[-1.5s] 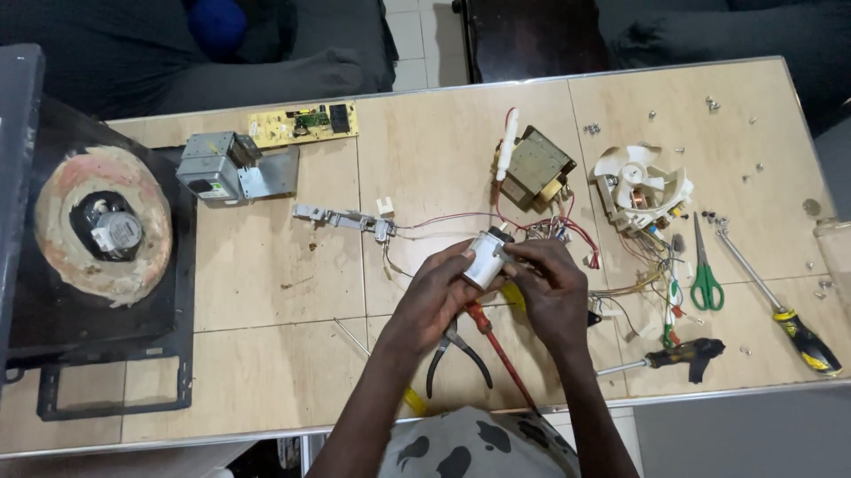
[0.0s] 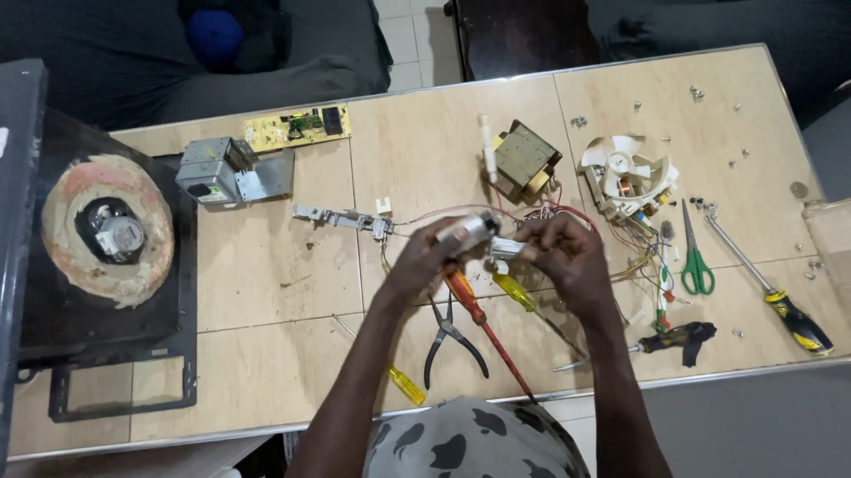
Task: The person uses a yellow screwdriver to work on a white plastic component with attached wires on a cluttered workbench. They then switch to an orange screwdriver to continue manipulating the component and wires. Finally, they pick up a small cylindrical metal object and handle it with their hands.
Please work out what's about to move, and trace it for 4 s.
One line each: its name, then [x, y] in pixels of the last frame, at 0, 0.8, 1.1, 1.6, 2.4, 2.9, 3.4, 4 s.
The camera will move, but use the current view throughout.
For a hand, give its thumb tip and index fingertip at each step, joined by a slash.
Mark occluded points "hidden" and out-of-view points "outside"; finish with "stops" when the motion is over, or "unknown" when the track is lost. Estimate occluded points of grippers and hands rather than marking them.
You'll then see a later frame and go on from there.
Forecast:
silver cylindrical capacitor: [467, 234] [454, 213] [458, 211] [455, 214] [471, 228] stops
curved metal clamp bracket: [507, 247] [518, 315] [507, 320] stops
bundle of colored wires with connectors: [547, 220] [547, 220] [547, 220] [536, 234] [564, 237] stops
left hand: [465, 234]/[478, 221] [451, 224]/[460, 198] [449, 225]/[459, 199] [443, 239]/[447, 218] [550, 286]/[557, 273] [566, 290]/[566, 282] [618, 350]/[613, 349] [442, 309]/[447, 303]
right hand: [518, 255]/[543, 250] [533, 330]/[545, 338] [514, 338]/[512, 355] [535, 263]/[527, 254] [559, 246]/[558, 238] [611, 286]/[615, 272] [620, 355]/[628, 350] outside

